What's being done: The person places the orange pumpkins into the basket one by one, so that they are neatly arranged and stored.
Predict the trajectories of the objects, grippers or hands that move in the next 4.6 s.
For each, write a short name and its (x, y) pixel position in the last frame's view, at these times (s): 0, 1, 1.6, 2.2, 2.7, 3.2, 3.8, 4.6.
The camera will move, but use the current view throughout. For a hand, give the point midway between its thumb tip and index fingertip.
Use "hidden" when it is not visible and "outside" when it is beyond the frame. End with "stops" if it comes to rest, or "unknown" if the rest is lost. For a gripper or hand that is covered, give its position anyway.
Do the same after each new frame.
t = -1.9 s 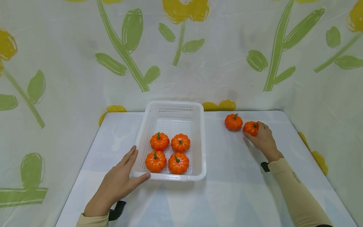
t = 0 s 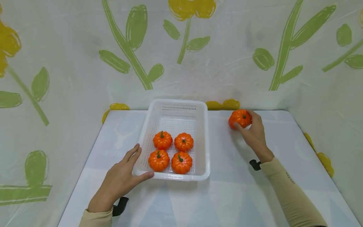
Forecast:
small orange pumpkin: (242, 119) (199, 109) (184, 111) (186, 107) (179, 105) (172, 113) (172, 120) (174, 124)
right hand: (241, 117) (196, 108) (182, 110) (183, 106) (177, 104) (170, 112) (169, 119) (171, 118)

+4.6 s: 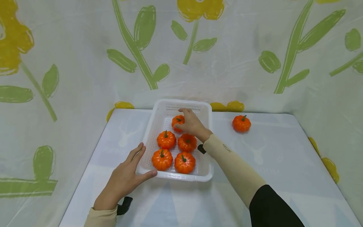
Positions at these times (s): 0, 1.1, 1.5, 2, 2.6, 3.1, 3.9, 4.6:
small orange pumpkin: (242, 124) (242, 124) (242, 124) (241, 123) (242, 124) (242, 125) (242, 123) (233, 114)
right hand: (175, 118) (215, 105) (237, 108) (243, 119) (243, 124) (245, 124) (243, 120) (234, 113)

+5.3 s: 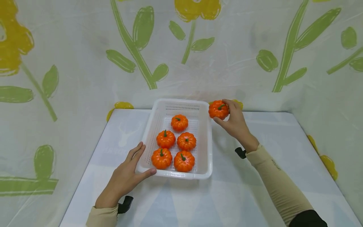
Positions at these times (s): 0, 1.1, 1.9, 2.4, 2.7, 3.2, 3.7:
small orange pumpkin: (218, 110) (205, 113) (192, 120) (190, 122) (189, 123) (190, 125) (191, 126)
right hand: (217, 110) (203, 113) (190, 119) (188, 122) (186, 123) (187, 122) (193, 118)

